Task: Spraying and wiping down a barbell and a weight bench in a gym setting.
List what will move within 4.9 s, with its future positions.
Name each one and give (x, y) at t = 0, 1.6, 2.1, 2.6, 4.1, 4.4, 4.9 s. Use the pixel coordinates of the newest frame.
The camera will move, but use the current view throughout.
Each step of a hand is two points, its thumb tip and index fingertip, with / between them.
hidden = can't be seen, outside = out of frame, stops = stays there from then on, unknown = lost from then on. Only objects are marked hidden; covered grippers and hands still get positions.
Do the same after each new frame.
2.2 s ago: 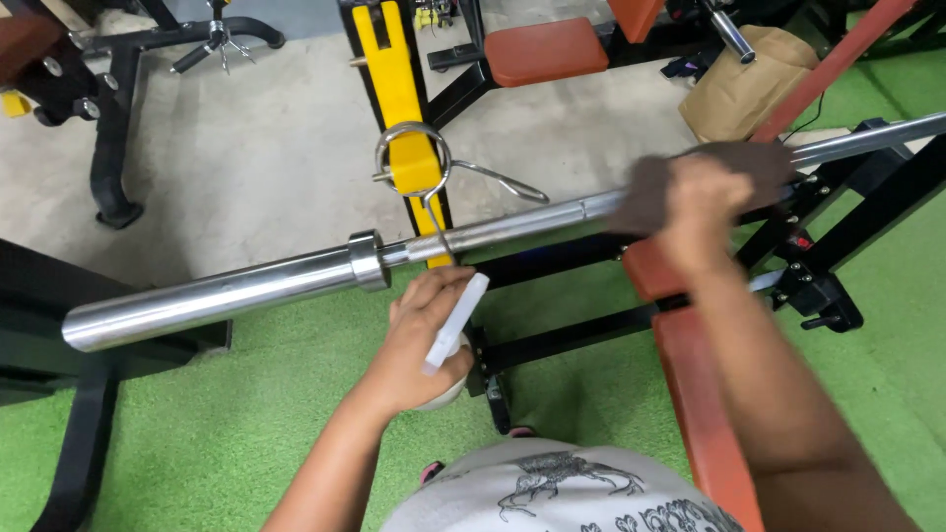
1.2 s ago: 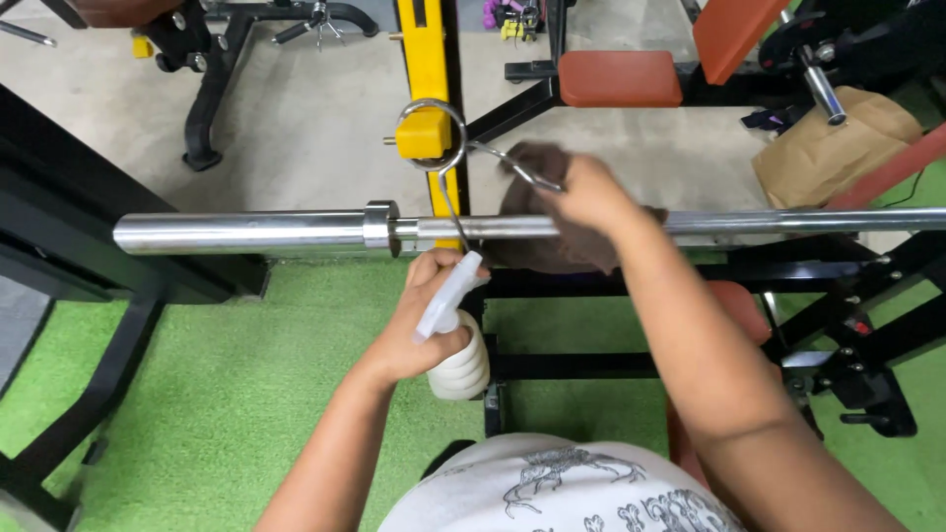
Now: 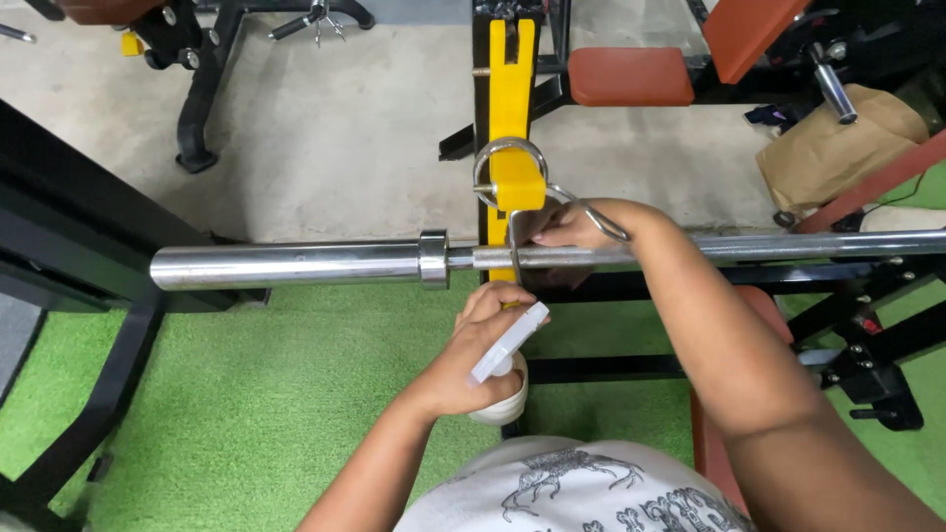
white spray bottle: (503, 372) (499, 375) (525, 378) (559, 373) (631, 431) (716, 415) (908, 372)
brown cleaning cloth: (554, 251) hidden (541, 39) (511, 78) (628, 268) (769, 267) outside
left hand: (516, 381)/(541, 318) (507, 386)/(541, 330) (535, 387)/(562, 321) (568, 385)/(578, 314) (635, 451)/(670, 377) (721, 430)/(762, 360) (903, 389)/outside

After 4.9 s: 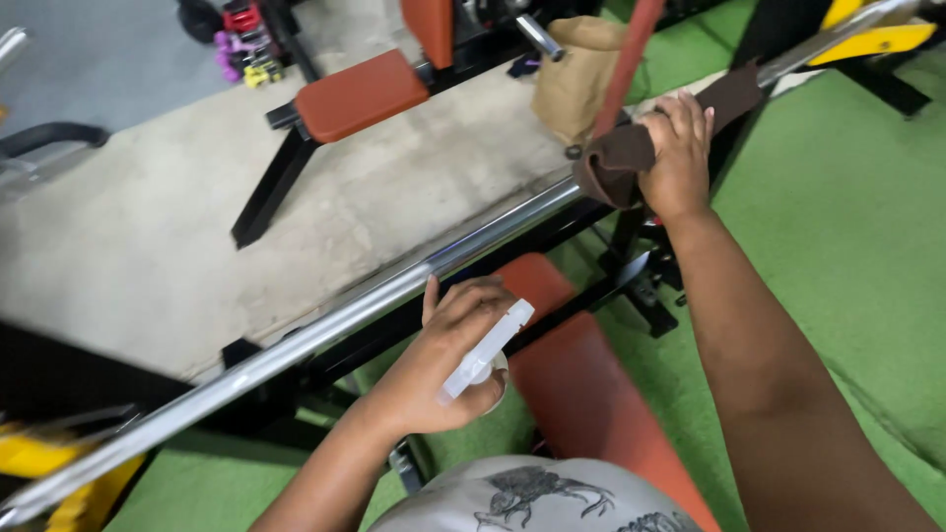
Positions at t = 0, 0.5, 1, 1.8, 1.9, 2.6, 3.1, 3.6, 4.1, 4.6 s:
white spray bottle: (485, 366) (524, 272) (490, 373) (492, 429) (487, 428) (485, 416) (502, 440) (518, 487) (524, 473) (547, 488)
brown cleaning cloth: (658, 137) (737, 78) (702, 149) (595, 288) (586, 314) (522, 266) (559, 352) (618, 431) (580, 358) (670, 520)
left hand: (493, 383)/(514, 315) (529, 283)/(551, 218) (504, 356)/(512, 316) (505, 415)/(499, 378) (498, 418)/(494, 380) (493, 407)/(485, 367) (517, 431)/(524, 393) (543, 468)/(544, 450) (536, 470)/(547, 427) (555, 490)/(570, 446)
right hand: (642, 162)/(639, 127) (717, 103)/(736, 47) (712, 158)/(723, 135) (581, 307)/(582, 301) (537, 307)/(548, 303) (496, 281)/(500, 252) (556, 381)/(557, 353) (614, 441)/(629, 433) (558, 371)/(577, 337) (640, 498)/(673, 495)

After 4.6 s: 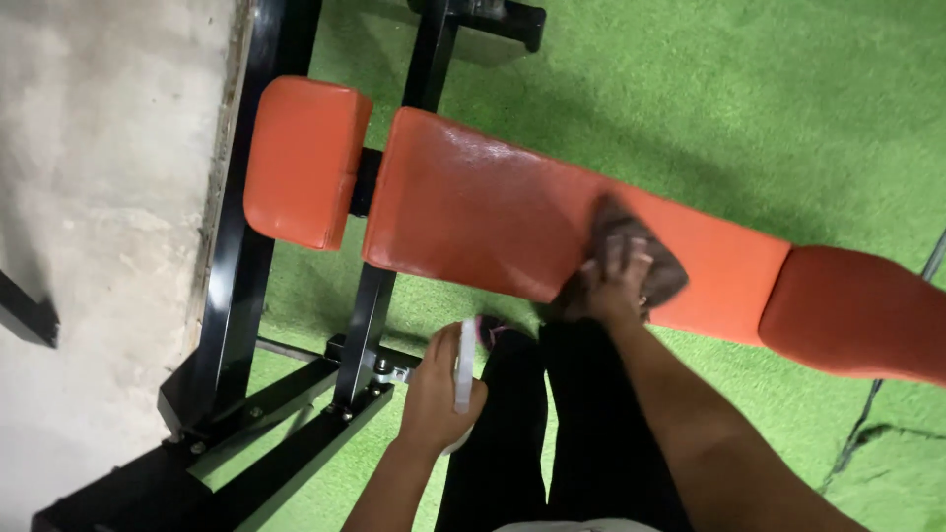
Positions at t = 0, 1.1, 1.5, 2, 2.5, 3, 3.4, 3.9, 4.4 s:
white spray bottle: (463, 387) (656, 388) (700, 372) (761, 397) (802, 395) (837, 389) (820, 381) (825, 391) (845, 427)
brown cleaning cloth: (621, 263) (698, 283) (673, 295) (731, 283) (832, 290) outside (811, 294) (865, 364) outside
red hinged bench seat pad: (854, 315) (854, 315) (854, 315) (854, 315) (885, 335) (849, 331) (813, 351) (882, 336) (879, 331)
left hand: (473, 379)/(460, 322) (659, 398)/(666, 338) (702, 383)/(711, 324) (763, 406)/(782, 360) (797, 407)/(820, 357) (834, 404)/(857, 352) (820, 393)/(834, 342) (825, 405)/(851, 362) (837, 444)/(881, 403)
right hand: (584, 266)/(612, 237) (657, 263)/(686, 258) (632, 324)/(648, 290) (703, 306)/(726, 265) (833, 330)/(826, 292) (896, 352)/(899, 311) (761, 279)/(765, 258) (835, 334)/(849, 310) (925, 360)/outside

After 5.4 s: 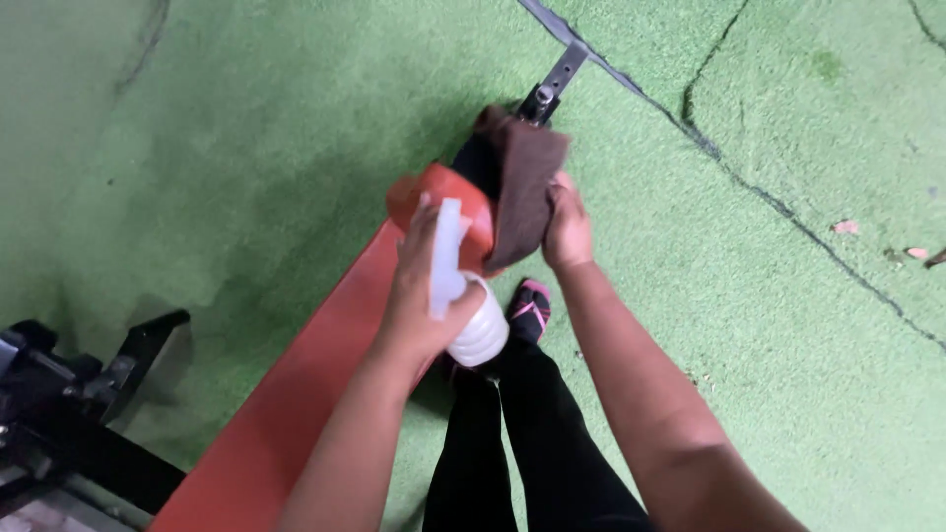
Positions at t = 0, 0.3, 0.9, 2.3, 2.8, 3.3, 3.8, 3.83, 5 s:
white spray bottle: (464, 300) (498, 268) (507, 246) (499, 249) (495, 255) (502, 228) (502, 225) (503, 229) (525, 240)
brown cleaning cloth: (525, 185) (513, 197) (500, 186) (524, 108) (531, 174) (541, 122) (544, 118) (542, 118) (510, 181)
red hinged bench seat pad: (440, 214) (458, 187) (461, 150) (433, 147) (414, 159) (428, 147) (431, 139) (432, 143) (423, 198)
left hand: (474, 282)/(462, 214) (503, 251)/(493, 169) (511, 222)/(502, 150) (512, 222)/(510, 163) (515, 240)/(511, 178) (517, 224)/(509, 175) (518, 218)/(508, 167) (519, 219)/(509, 169) (537, 228)/(528, 193)
right hand: (559, 177)/(539, 160) (492, 203)/(487, 191) (481, 205)/(473, 157) (515, 138)/(506, 116) (535, 162)/(528, 159) (542, 166)/(533, 149) (521, 116)/(533, 120) (514, 120)/(526, 123) (491, 194)/(492, 199)

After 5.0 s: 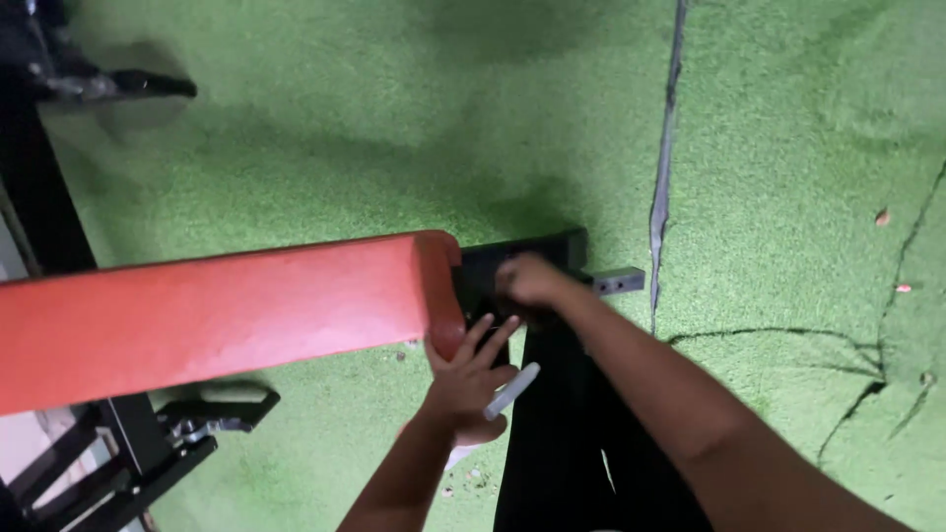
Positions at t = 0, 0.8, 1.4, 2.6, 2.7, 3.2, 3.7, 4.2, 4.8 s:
white spray bottle: (476, 423) (455, 423) (495, 417) (513, 438) (506, 428) (502, 317) (21, 190) outside outside
brown cleaning cloth: (526, 296) (522, 278) (424, 270) (492, 141) (443, 135) (67, 39) outside outside outside
red hinged bench seat pad: (445, 299) (432, 304) (454, 321) (444, 358) (434, 350) (442, 350) (195, 472) hidden hidden
left hand: (492, 428)/(516, 387) (507, 415)/(521, 382) (544, 403)/(541, 351) (547, 411)/(537, 353) (540, 400)/(533, 346) (519, 311)/(482, 285) (22, 169)/outside outside outside
right hand: (503, 290)/(501, 289) (492, 269)/(491, 272) (428, 282)/(432, 274) (494, 105)/(474, 121) (452, 102)/(447, 121) outside/(75, 15) outside outside outside

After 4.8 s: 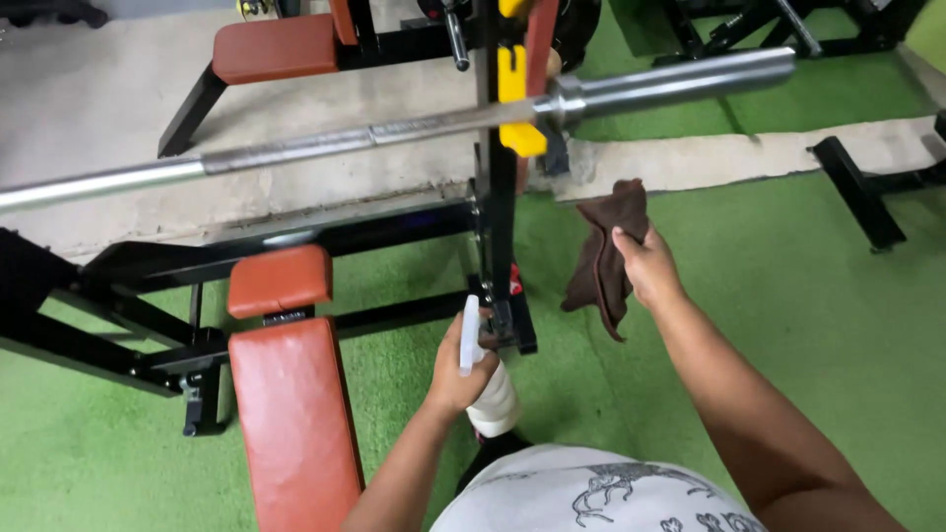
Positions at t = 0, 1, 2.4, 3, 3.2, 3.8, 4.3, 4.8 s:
white spray bottle: (485, 377) (481, 321) (647, 145) (659, 118) stops
brown cleaning cloth: (606, 254) (524, 220) (524, 192) (489, 82) (514, 166) (500, 55) (526, 247) (527, 195)
left hand: (491, 356)/(483, 312) (489, 307)/(471, 272) (511, 194)/(496, 164) (499, 90)/(490, 70) (503, 144)/(510, 135) (508, 69)/(489, 25) (492, 196)/(492, 190) (510, 146)/(525, 144)
right hand: (616, 231)/(616, 212) (520, 211)/(524, 199) (637, 150)/(656, 70) (678, 52)/(674, 19) (680, 57)/(675, 20) (680, 62)/(670, 34) (683, 57)/(666, 32) (676, 59)/(663, 25)

